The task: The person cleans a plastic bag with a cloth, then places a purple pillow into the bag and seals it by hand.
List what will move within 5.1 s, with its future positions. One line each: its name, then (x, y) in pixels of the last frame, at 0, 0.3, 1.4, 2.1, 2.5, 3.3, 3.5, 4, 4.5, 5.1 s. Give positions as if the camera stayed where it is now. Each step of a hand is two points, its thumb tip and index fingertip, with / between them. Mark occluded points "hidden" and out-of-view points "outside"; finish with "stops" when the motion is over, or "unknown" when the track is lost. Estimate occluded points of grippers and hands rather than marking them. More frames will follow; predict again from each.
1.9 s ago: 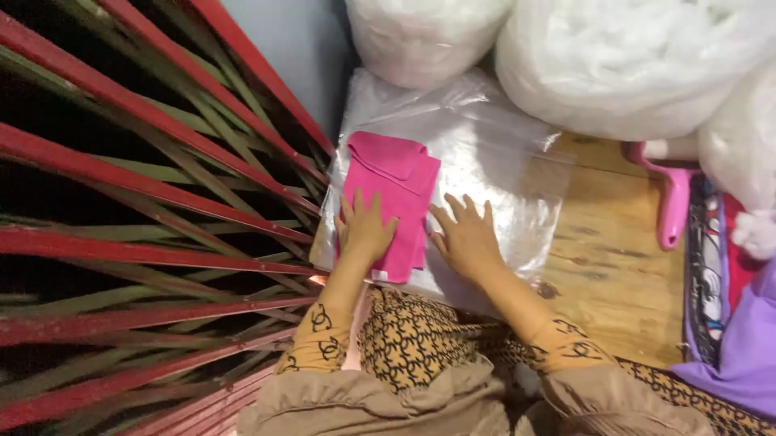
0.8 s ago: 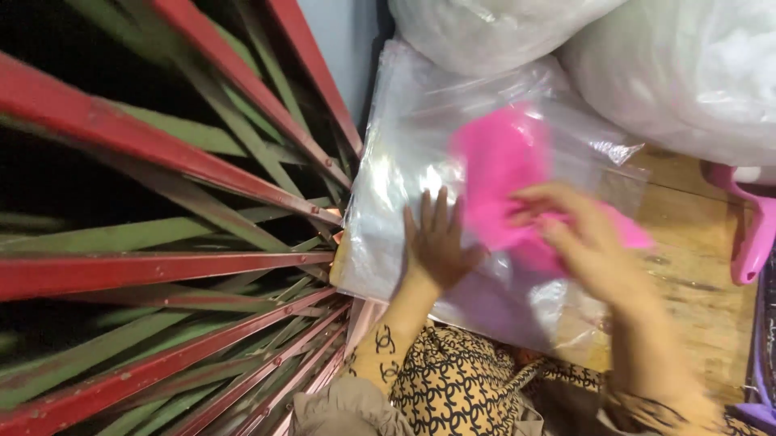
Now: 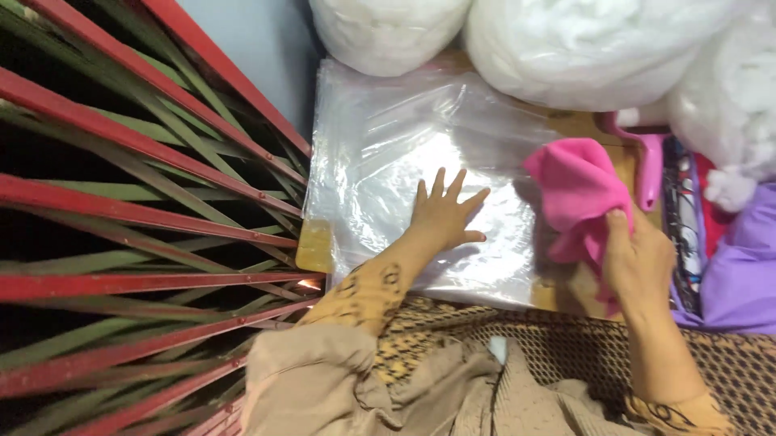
pink cloth: (584, 206) (604, 212) (534, 171) (490, 188) (568, 217) (586, 255) (540, 233) (568, 209) (555, 200) (540, 186)
clear plastic bag: (436, 194) (445, 201) (461, 210) (465, 208) (457, 203) (456, 195) (454, 187) (458, 207) (458, 211) (450, 208)
left hand: (484, 241)/(486, 192) (538, 280)/(529, 223) (458, 250)/(433, 207) (457, 248)/(431, 212) (466, 232)/(438, 201) (468, 231)/(457, 202) (491, 219)/(471, 193) (513, 251)/(489, 214) (472, 252)/(474, 206) (483, 206)/(445, 181)
right hand: (619, 213)/(613, 208) (647, 217)/(637, 189) (480, 200)/(476, 173) (462, 207)/(449, 184) (546, 228)/(547, 218) (534, 269)/(530, 246) (515, 239)/(515, 217) (533, 218)/(538, 194) (540, 205)/(542, 201) (511, 191)/(516, 185)

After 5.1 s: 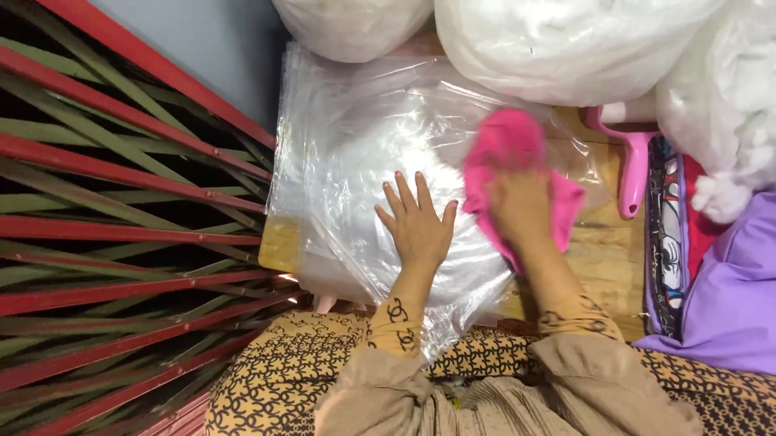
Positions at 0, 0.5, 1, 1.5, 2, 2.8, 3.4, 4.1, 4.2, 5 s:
pink cloth: (519, 182) (470, 195) (561, 189) (505, 224) (574, 232) (509, 198) (525, 203) (618, 222) (637, 224) (657, 258)
clear plastic bag: (436, 200) (447, 212) (439, 204) (459, 202) (627, 160) (443, 179) (445, 183) (457, 200) (464, 195) (494, 198)
left hand: (455, 204)/(417, 176) (416, 228)/(379, 194) (420, 217)/(380, 189) (472, 130)/(451, 108) (620, 72)/(606, 58) (354, 199)/(339, 186) (424, 189)/(398, 161) (503, 238)/(476, 247) (495, 219)/(477, 221) (511, 131)/(517, 117)
right hand: (489, 187)/(496, 180) (440, 203)/(437, 173) (535, 200)/(544, 188) (481, 225)/(474, 206) (605, 268)/(604, 215) (484, 190)/(486, 188) (491, 215)/(493, 205) (670, 218)/(641, 227) (682, 215)/(670, 236) (678, 255)/(647, 223)

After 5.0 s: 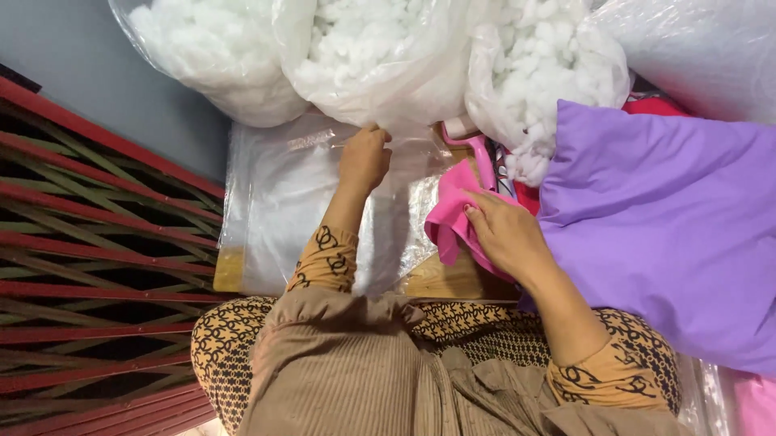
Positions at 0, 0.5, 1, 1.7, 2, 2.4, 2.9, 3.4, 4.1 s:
pink cloth: (467, 216) (423, 189) (393, 230) (420, 191) (407, 222) (361, 236) (367, 226) (386, 244) (351, 221)
clear plastic bag: (388, 206) (341, 163) (347, 217) (340, 218) (342, 212) (329, 212) (344, 214) (344, 208) (354, 223)
left hand: (386, 152)/(388, 141) (245, 59)/(204, 29) (272, 209)/(247, 200) (326, 232)/(307, 219) (322, 228)/(305, 216) (334, 238)/(319, 221) (342, 221)/(326, 203) (366, 222)/(344, 205) (325, 245)/(307, 224)
right hand: (473, 208)/(457, 193) (438, 217)/(431, 182) (405, 234)/(398, 217) (414, 187)/(420, 179) (399, 243)/(405, 221) (366, 248)/(368, 239) (364, 244)/(368, 225) (404, 230)/(403, 224) (339, 240)/(332, 220)

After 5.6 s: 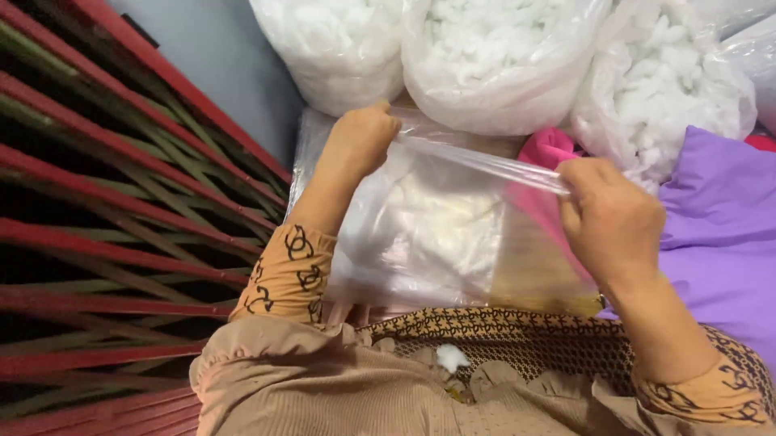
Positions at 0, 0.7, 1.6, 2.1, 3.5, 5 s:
pink cloth: (546, 163) (546, 163) (546, 163) (471, 173) (482, 207) (467, 258)
clear plastic bag: (449, 218) (400, 212) (412, 215) (405, 218) (411, 221) (426, 213)
left hand: (368, 137)/(376, 141) (305, 226)/(313, 226) (411, 259)/(406, 235) (404, 262)/(379, 215) (404, 265)/(370, 218) (410, 228)/(385, 212)
right hand: (571, 189)/(565, 182) (474, 297)/(452, 275) (544, 194)/(552, 165) (476, 209)/(463, 197) (483, 227)/(471, 207) (454, 272)/(458, 245)

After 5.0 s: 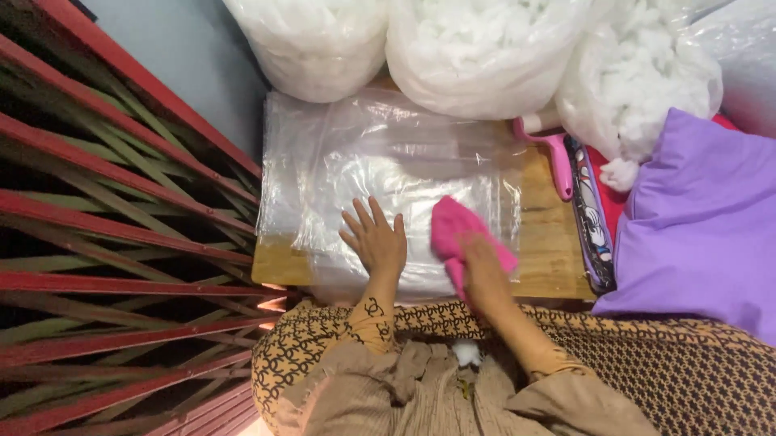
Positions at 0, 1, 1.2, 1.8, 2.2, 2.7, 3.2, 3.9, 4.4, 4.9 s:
pink cloth: (468, 245) (503, 224) (516, 277) (465, 205) (532, 260) (474, 218) (426, 223) (421, 202) (479, 199) (447, 199)
clear plastic bag: (415, 200) (411, 211) (408, 217) (396, 214) (426, 211) (406, 208) (404, 211) (401, 211) (397, 211) (425, 226)
left hand: (399, 217)/(370, 201) (434, 251)/(420, 213) (428, 220)/(403, 202) (449, 252)/(421, 213) (420, 233)/(403, 186) (398, 234)/(368, 216) (362, 231)/(335, 217) (352, 233)/(326, 218) (444, 225)/(418, 201) (403, 220)/(375, 198)
right hand: (448, 258)/(450, 230) (499, 233)/(482, 213) (515, 274)/(501, 267) (461, 209)/(445, 188) (531, 245)/(531, 242) (461, 235)/(449, 210) (400, 248)/(401, 224) (408, 216)/(406, 201) (476, 203)/(464, 185) (442, 219)/(433, 200)

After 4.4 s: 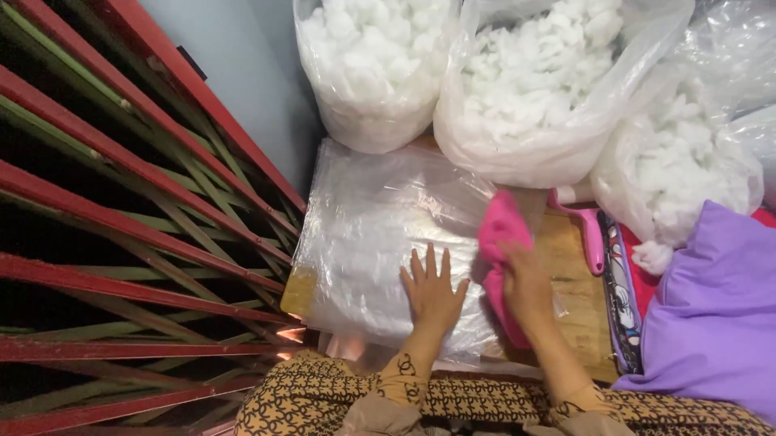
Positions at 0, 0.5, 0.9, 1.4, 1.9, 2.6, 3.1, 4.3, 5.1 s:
pink cloth: (506, 260) (474, 256) (532, 248) (494, 233) (411, 224) (414, 247) (443, 243) (440, 284) (549, 294)
clear plastic bag: (424, 260) (450, 279) (437, 272) (438, 263) (442, 269) (439, 262) (435, 265) (414, 256) (410, 252)
left hand: (469, 281)/(446, 253) (429, 270)/(405, 245) (406, 274)/(377, 254) (386, 248)/(356, 228) (369, 254)/(343, 228) (376, 249)/(358, 227) (422, 248)/(400, 222) (392, 272)/(379, 243) (414, 273)/(392, 253)
right hand: (503, 264)/(493, 245) (467, 274)/(461, 255) (521, 253)/(520, 238) (487, 235)/(487, 225) (398, 223)/(397, 208) (410, 265)/(407, 242) (427, 260)/(424, 236) (423, 295)/(426, 267) (533, 302)/(537, 279)

